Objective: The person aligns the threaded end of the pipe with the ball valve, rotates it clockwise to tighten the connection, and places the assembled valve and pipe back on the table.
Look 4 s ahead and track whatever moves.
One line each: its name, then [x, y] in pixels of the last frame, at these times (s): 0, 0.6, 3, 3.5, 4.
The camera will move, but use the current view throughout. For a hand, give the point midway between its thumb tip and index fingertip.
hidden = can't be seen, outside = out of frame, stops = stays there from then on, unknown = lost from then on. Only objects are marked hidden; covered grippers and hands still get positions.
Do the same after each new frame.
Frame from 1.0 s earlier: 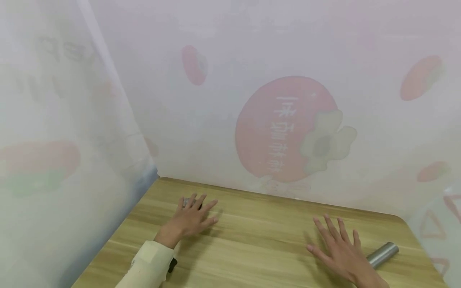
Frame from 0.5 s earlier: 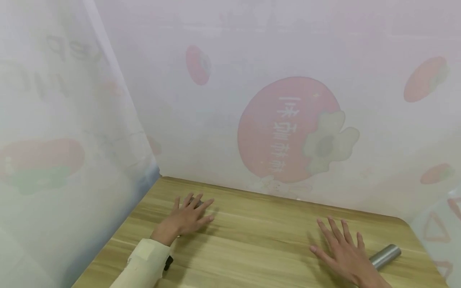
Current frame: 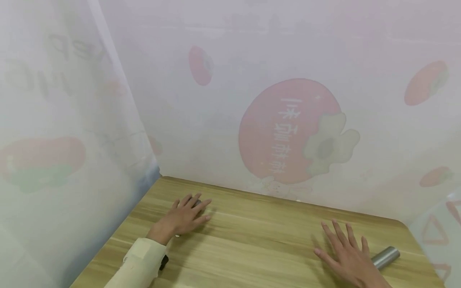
left hand: [198, 207] [194, 207] [185, 201] [181, 203] [178, 203]

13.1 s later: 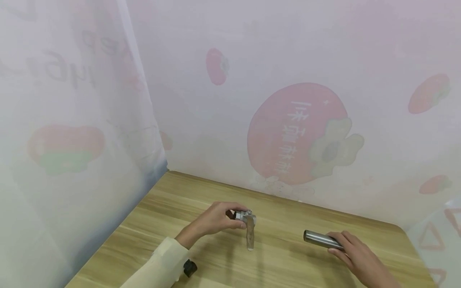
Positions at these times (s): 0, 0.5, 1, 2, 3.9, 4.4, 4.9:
metal ball valve with lever handle: [247, 218] [251, 220] [252, 221] [256, 223] [266, 226] [268, 226] [271, 224]
threaded steel pipe: [329, 242] [327, 242] [325, 242] [318, 239] [313, 236] stops
left hand: [235, 218] [239, 218] [241, 218] [244, 219] [253, 220] [255, 220] [257, 219]
right hand: [312, 242] [310, 241] [308, 241] [301, 239] [295, 235] stops

